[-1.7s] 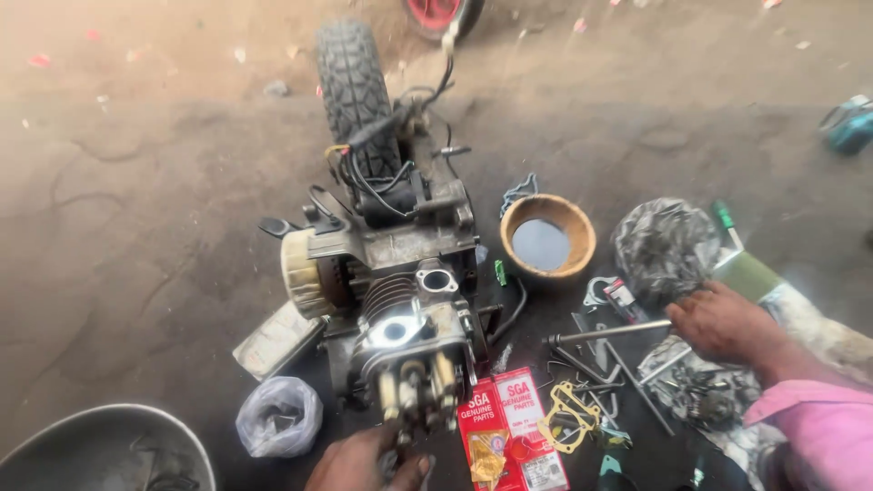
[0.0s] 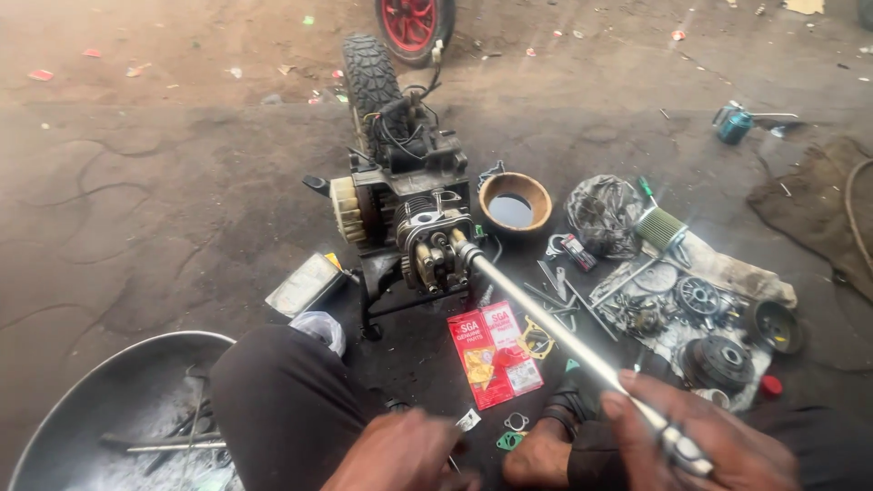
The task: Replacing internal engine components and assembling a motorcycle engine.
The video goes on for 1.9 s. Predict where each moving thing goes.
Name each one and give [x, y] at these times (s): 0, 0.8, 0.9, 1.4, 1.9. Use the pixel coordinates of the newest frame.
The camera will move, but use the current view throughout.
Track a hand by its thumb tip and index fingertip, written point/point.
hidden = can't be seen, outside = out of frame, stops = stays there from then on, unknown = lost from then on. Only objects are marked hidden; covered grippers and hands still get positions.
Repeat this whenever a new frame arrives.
long steel socket wrench: [580, 353] [524, 442] [502, 428] [426, 329] [419, 339]
left hand: [454, 468]/[444, 454] [373, 301]/[378, 293] [341, 294]/[344, 285] [313, 308]/[305, 294] [323, 309]/[314, 295]
right hand: [615, 395]/[636, 378] [566, 439]/[559, 434] [481, 442]/[478, 444] [437, 332]/[426, 337] [437, 355]/[427, 355]

